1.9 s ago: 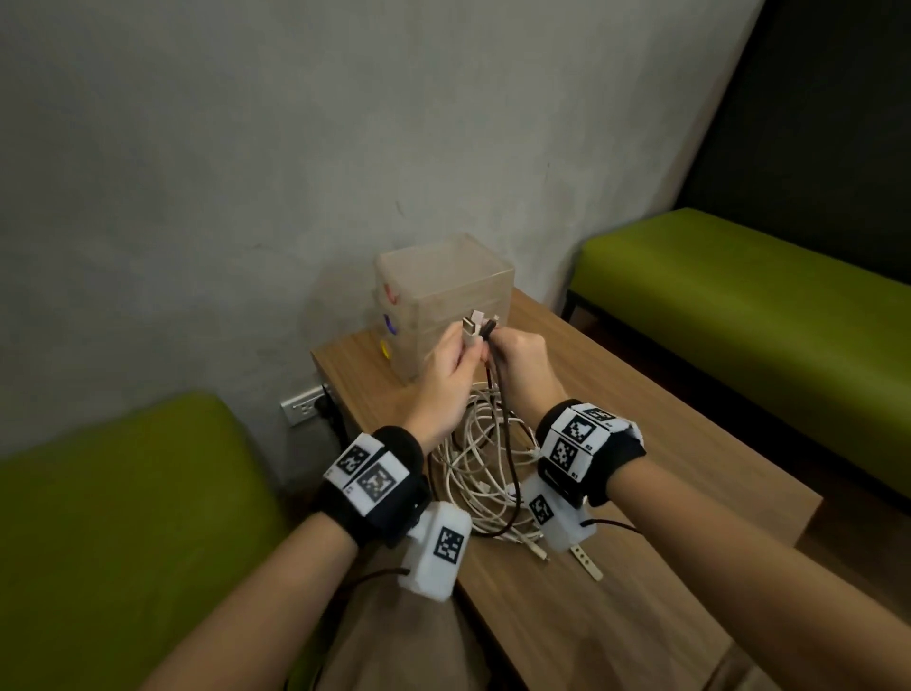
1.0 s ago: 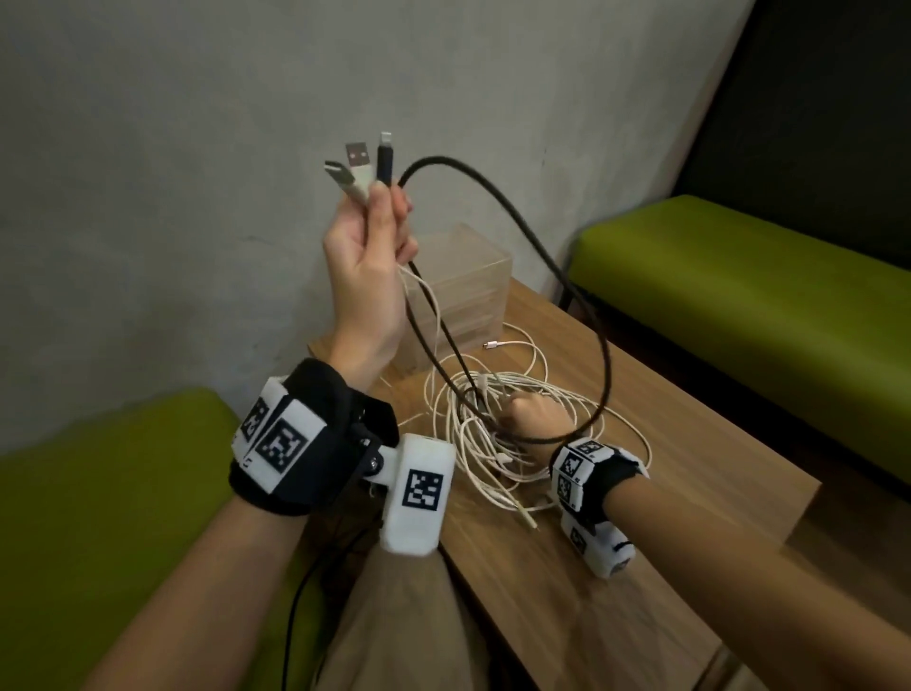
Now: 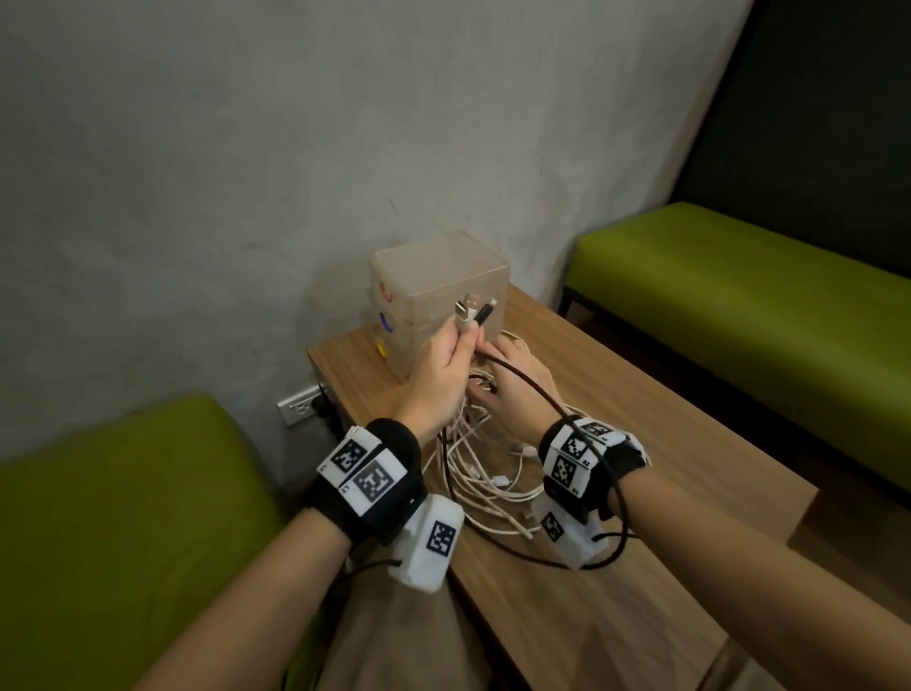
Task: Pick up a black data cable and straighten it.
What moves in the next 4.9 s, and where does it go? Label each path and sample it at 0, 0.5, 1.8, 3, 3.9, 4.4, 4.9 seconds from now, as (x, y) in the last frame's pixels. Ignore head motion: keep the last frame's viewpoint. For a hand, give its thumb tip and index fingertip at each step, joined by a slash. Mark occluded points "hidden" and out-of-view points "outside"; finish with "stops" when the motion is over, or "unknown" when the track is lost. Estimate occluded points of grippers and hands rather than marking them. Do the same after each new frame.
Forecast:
bunch of black and white data cables: (471, 331) (424, 200) (479, 356) (464, 288) (55, 252) (323, 315) (337, 310)
left hand: (473, 319)/(485, 346) (426, 183)/(446, 204) (483, 354)/(488, 377) (463, 277)/(479, 299) (48, 238)/(103, 253) (317, 309)/(340, 321) (332, 302)/(357, 320)
right hand: (462, 377)/(471, 357) (484, 429)/(477, 432) (500, 350)/(486, 337) (459, 441)/(471, 446) (374, 444)/(369, 439) (321, 400)/(313, 392) (331, 408)/(342, 424)

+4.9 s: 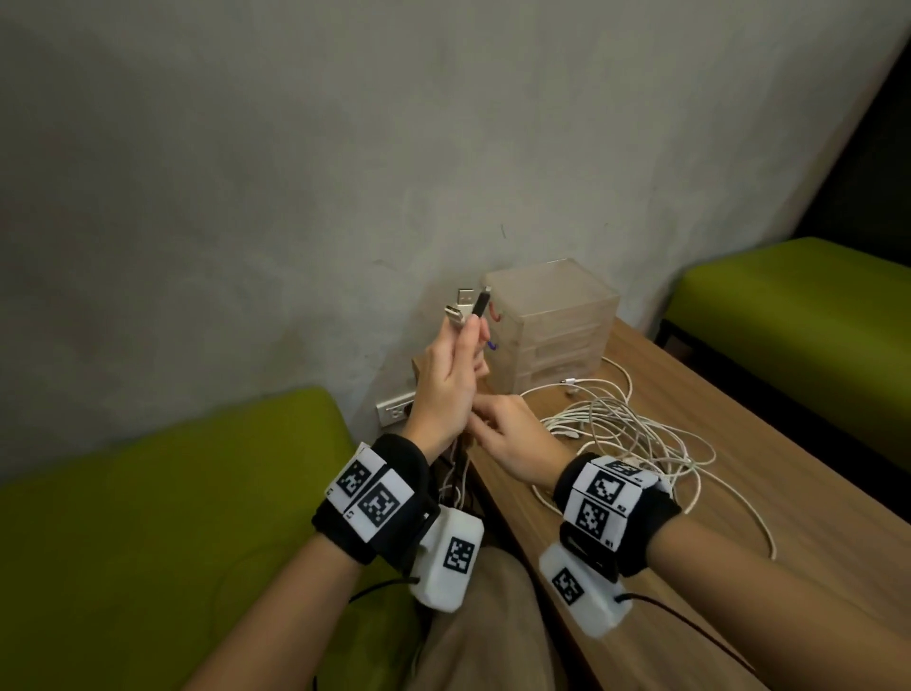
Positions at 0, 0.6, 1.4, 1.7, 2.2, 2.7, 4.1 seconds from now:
bunch of black and white data cables: (470, 325) (578, 352) (517, 355) (512, 350) (491, 361) (509, 354) (508, 328)
left hand: (473, 317)/(491, 336) (576, 338)/(598, 367) (512, 340)/(532, 370) (508, 340)/(527, 367) (497, 355)/(510, 355) (511, 350)/(537, 361) (508, 318)/(516, 349)
right hand: (453, 413)/(457, 429) (579, 413)/(568, 417) (527, 449)/(510, 425) (501, 447)/(487, 427) (520, 383)/(517, 365) (519, 366)/(547, 358) (621, 444)/(628, 435)

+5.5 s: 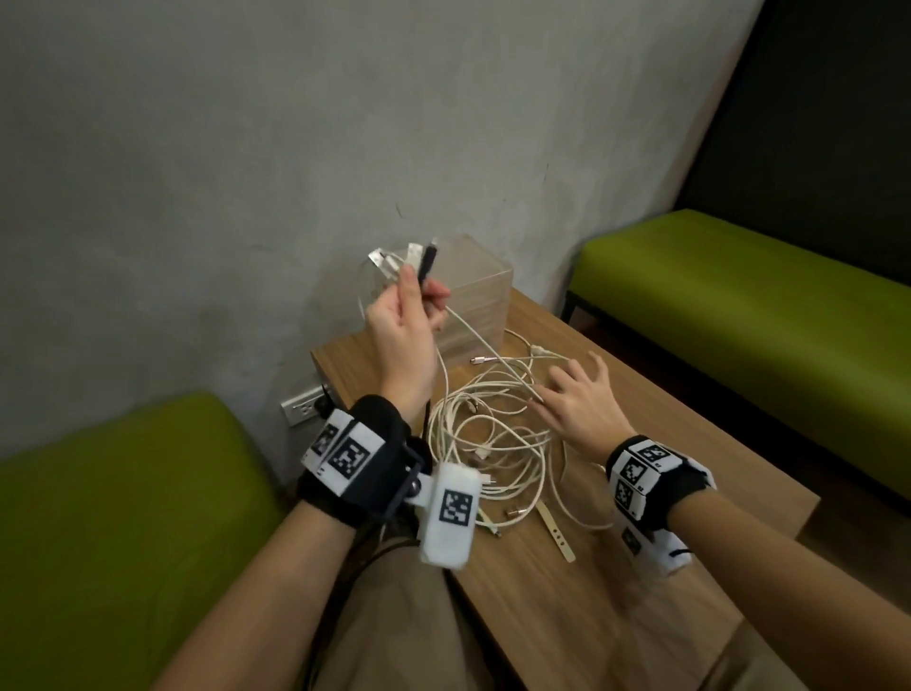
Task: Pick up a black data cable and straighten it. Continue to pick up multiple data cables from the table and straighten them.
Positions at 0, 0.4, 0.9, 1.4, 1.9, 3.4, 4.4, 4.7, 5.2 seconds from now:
bunch of black and white data cables: (413, 282) (433, 322) (460, 335) (387, 259) (515, 384) (364, 276) (508, 372) (498, 358) (489, 349)
tangle of white data cables: (491, 435) (490, 446) (502, 455) (501, 465) (503, 469) (494, 459) (511, 462) (512, 455) (516, 454)
left hand: (409, 270)/(448, 294) (433, 308)/(456, 344) (461, 320)/(481, 355) (381, 235)/(404, 277) (516, 374)/(530, 405) (358, 256)/(383, 286) (515, 361)/(509, 403) (503, 348)/(499, 389) (494, 341)/(491, 381)
right hand: (529, 402)/(541, 406) (538, 381)/(545, 402) (513, 403)/(529, 413) (540, 425)/(554, 436) (531, 394)/(534, 406) (529, 423)/(533, 428) (519, 441)/(528, 423) (528, 430)/(549, 440) (515, 434)/(522, 429)

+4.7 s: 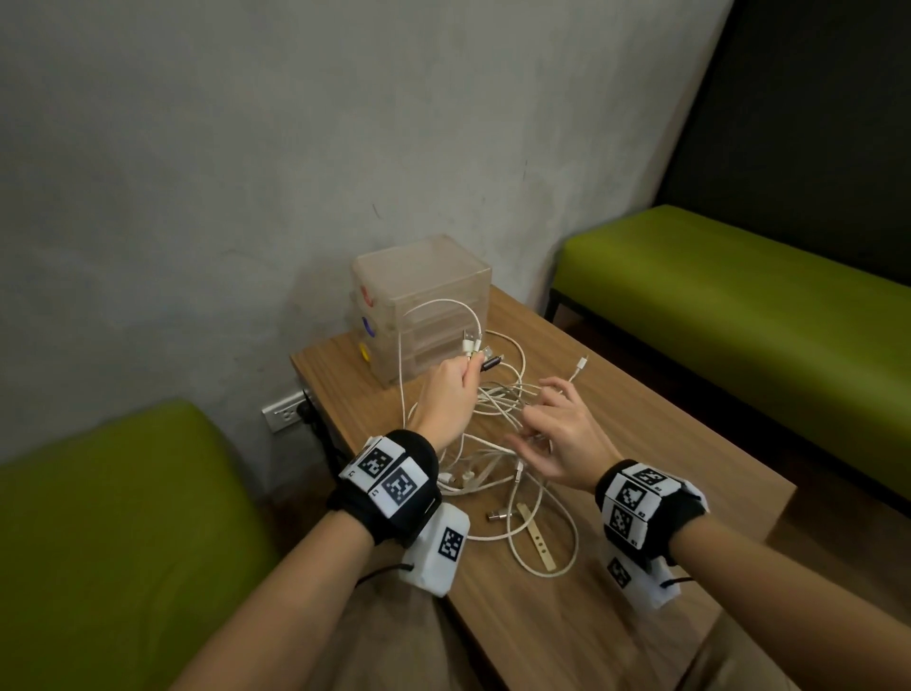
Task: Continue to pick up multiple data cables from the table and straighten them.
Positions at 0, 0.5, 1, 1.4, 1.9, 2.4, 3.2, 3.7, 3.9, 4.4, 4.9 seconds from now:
bunch of black and white data cables: (475, 359) (467, 350) (453, 361) (446, 360) (440, 371) (433, 363) (444, 376) (485, 404) (484, 403) (478, 392) (474, 384)
left hand: (480, 349)/(477, 391) (471, 342)/(469, 382) (455, 353)/(455, 384) (451, 354)/(454, 389) (446, 365)/(447, 389) (437, 360)/(442, 389) (446, 372)/(444, 385) (488, 402)/(483, 435) (486, 402)/(474, 435) (482, 385)/(472, 422) (479, 379)/(471, 417)
right hand: (508, 430)/(529, 439) (495, 435)/(503, 429) (504, 449)/(512, 441) (499, 454)/(496, 437) (516, 447)/(515, 449) (500, 457)/(496, 436) (489, 453)/(492, 442) (489, 446)/(479, 427) (490, 465)/(476, 433) (497, 440)/(492, 435) (492, 418)/(497, 443)

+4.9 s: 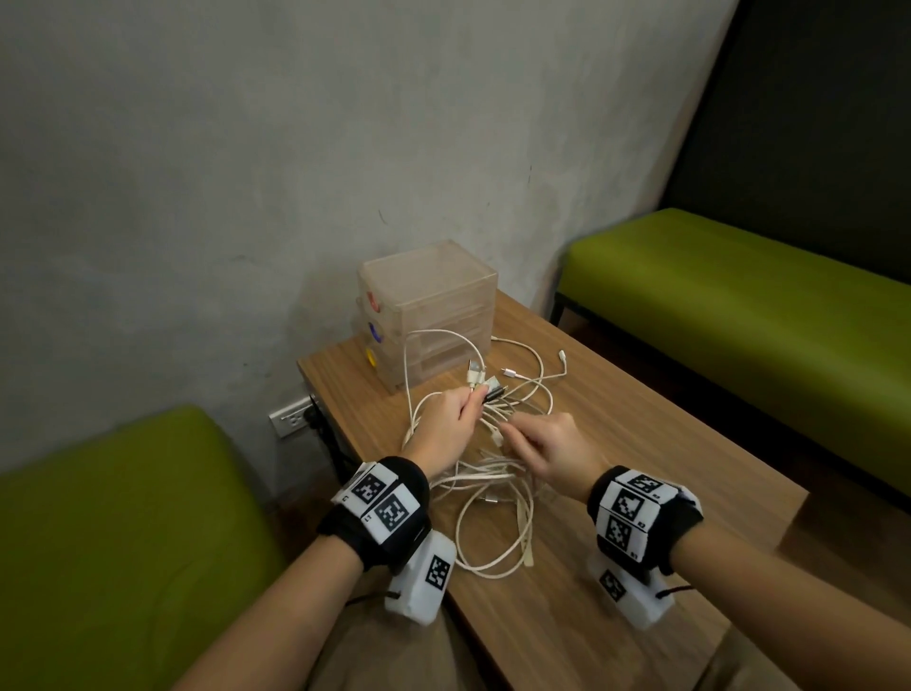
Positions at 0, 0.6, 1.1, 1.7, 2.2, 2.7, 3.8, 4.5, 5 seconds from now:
bunch of black and white data cables: (481, 389) (464, 362) (260, 350) (331, 381) (348, 385) (211, 361) (309, 336) (347, 370) (412, 360)
tangle of white data cables: (492, 463) (490, 482) (484, 420) (486, 426) (486, 426) (486, 426) (484, 434) (489, 443) (479, 498)
left hand: (486, 384)/(479, 423) (466, 361)/(469, 398) (262, 344)/(302, 339) (336, 381)/(356, 373) (352, 375)/(356, 420) (218, 349)/(247, 382) (315, 335)/(328, 357) (347, 367)/(368, 393) (444, 364)/(440, 368)
right hand: (500, 423)/(505, 448) (472, 405)/(473, 398) (351, 400)/(349, 401) (323, 424)/(312, 391) (335, 426)/(334, 428) (339, 484)/(345, 465) (399, 467)/(394, 462) (411, 489)/(405, 486) (436, 376)/(452, 351)

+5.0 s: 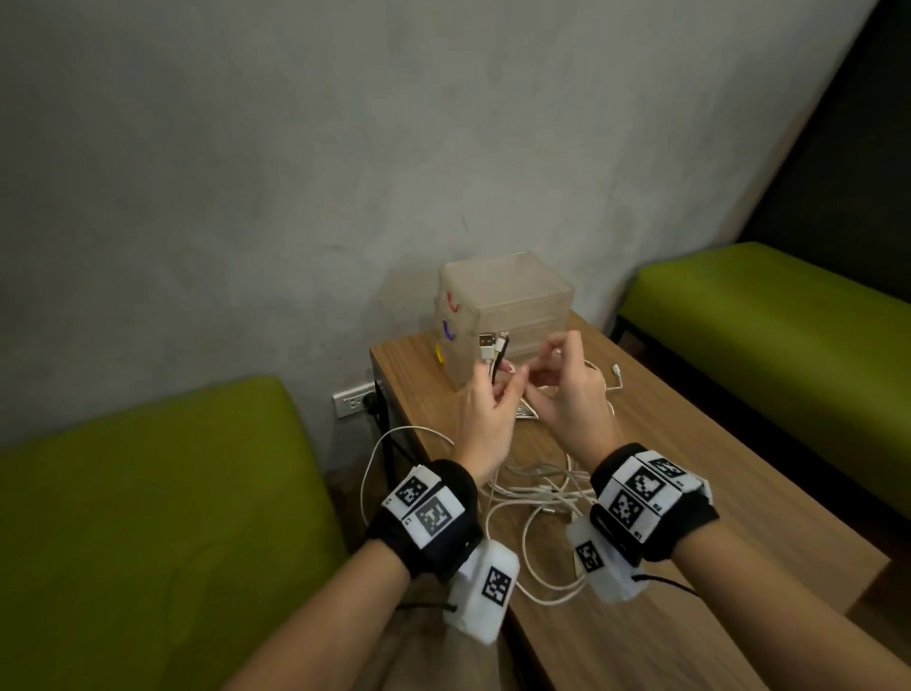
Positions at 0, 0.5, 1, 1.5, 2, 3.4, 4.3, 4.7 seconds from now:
bunch of black and white data cables: (494, 359) (436, 308) (508, 324) (527, 361) (539, 363) (402, 285) (487, 335) (401, 306)
tangle of white data cables: (544, 499) (523, 461) (536, 464) (542, 479) (540, 482) (543, 459) (532, 468) (526, 463)
left hand: (525, 367)/(519, 370) (429, 299)/(458, 327) (505, 321)/(513, 356) (529, 344)/(548, 377) (538, 341)/(547, 387) (387, 260)/(418, 276) (481, 327)/(502, 349) (380, 286)/(412, 307)
right hand: (514, 377)/(535, 356) (538, 407)/(540, 420) (551, 367)/(542, 380) (561, 375)/(565, 329) (558, 383)/(557, 335) (575, 403)/(570, 412) (552, 413)/(531, 391) (598, 430)/(565, 380)

